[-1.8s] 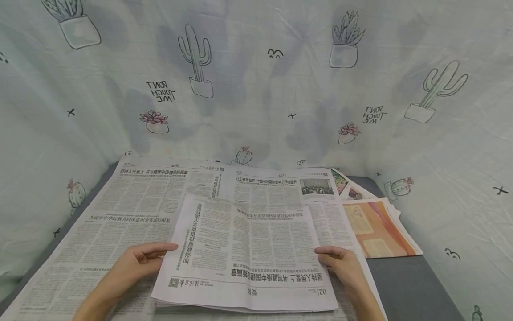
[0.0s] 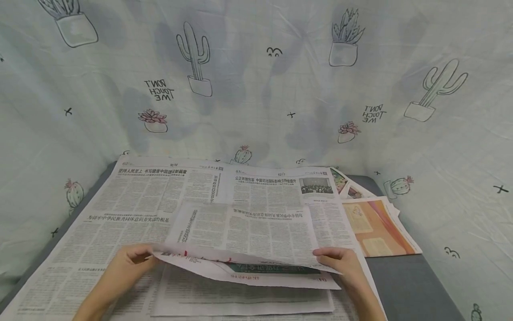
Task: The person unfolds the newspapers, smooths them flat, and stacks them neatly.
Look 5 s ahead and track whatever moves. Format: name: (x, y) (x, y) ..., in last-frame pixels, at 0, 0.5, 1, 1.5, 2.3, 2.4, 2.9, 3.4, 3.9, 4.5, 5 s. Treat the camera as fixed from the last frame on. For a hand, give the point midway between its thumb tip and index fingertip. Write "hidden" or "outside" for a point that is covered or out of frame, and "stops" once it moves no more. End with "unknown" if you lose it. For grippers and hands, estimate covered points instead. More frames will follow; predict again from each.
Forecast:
left hand: (161, 259) (159, 250) (160, 249) (158, 249) (161, 249) (161, 249) (158, 251) (159, 250) (162, 247) stops
right hand: (315, 257) (322, 261) (312, 259) (311, 261) (308, 255) (309, 256) (314, 253) (316, 253) (316, 249) (318, 244) (321, 242)

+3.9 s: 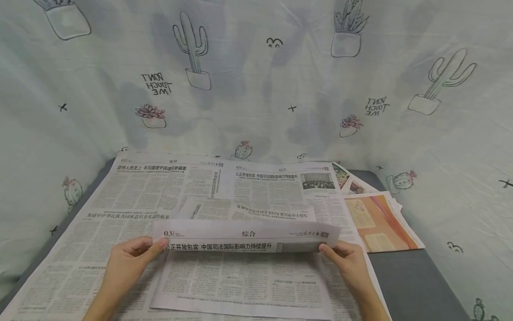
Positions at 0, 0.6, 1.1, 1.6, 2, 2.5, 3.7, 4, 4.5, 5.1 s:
black-and-white newspaper with red masthead: (244, 256) (246, 257) (249, 259) (249, 261) (247, 255) (246, 250) (247, 241) stops
left hand: (162, 246) (164, 248) (164, 247) (156, 242) (149, 230) (146, 211) (171, 226) (170, 242) stops
right hand: (318, 246) (320, 240) (323, 238) (323, 238) (326, 225) (324, 206) (309, 232) (312, 234) (312, 250) (314, 249)

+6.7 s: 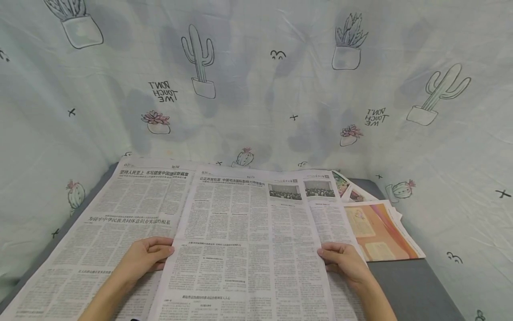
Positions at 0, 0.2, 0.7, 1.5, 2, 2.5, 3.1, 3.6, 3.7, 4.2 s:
left hand: (170, 248) (168, 247) (251, 254) (310, 253) (309, 255) (309, 257) (310, 258) (302, 258) stops

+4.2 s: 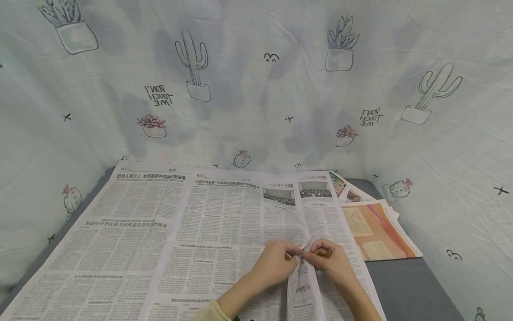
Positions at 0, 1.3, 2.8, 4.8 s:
black-and-white newspaper with red masthead: (237, 247) (240, 247) (215, 248) (215, 251)
left hand: (298, 260) (294, 251) (71, 241) (45, 255)
right hand: (305, 256) (308, 259) (360, 254) (356, 258)

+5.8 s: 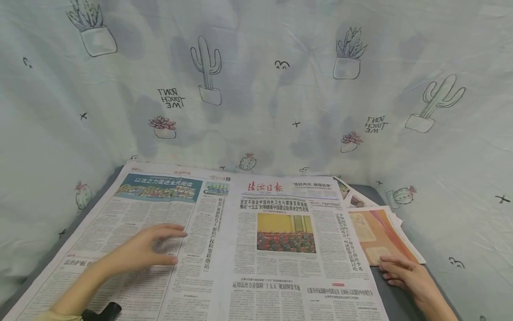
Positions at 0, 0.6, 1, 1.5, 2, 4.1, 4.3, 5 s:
folded orange newspaper: (380, 235) (380, 235) (377, 230) (375, 225) (374, 223) hidden (386, 221) (371, 236)
left hand: (178, 250) (177, 258) (174, 254) (173, 260) stops
right hand: (379, 264) (388, 263) (390, 255) (389, 249) (378, 249) unknown

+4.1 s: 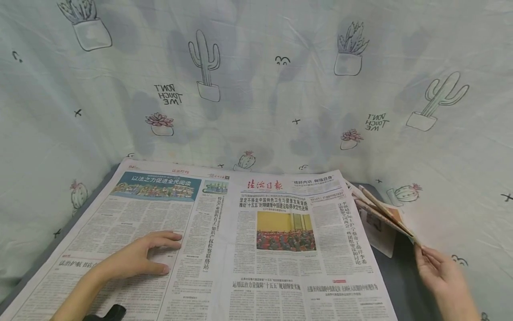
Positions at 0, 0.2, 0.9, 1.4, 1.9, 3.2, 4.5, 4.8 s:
folded orange newspaper: hidden (386, 220) (372, 235) (341, 235) (312, 239) (289, 238) (256, 233) (250, 237)
left hand: (171, 259) (171, 259) (171, 259) (170, 259) (171, 260) (176, 248) (238, 271) (219, 274)

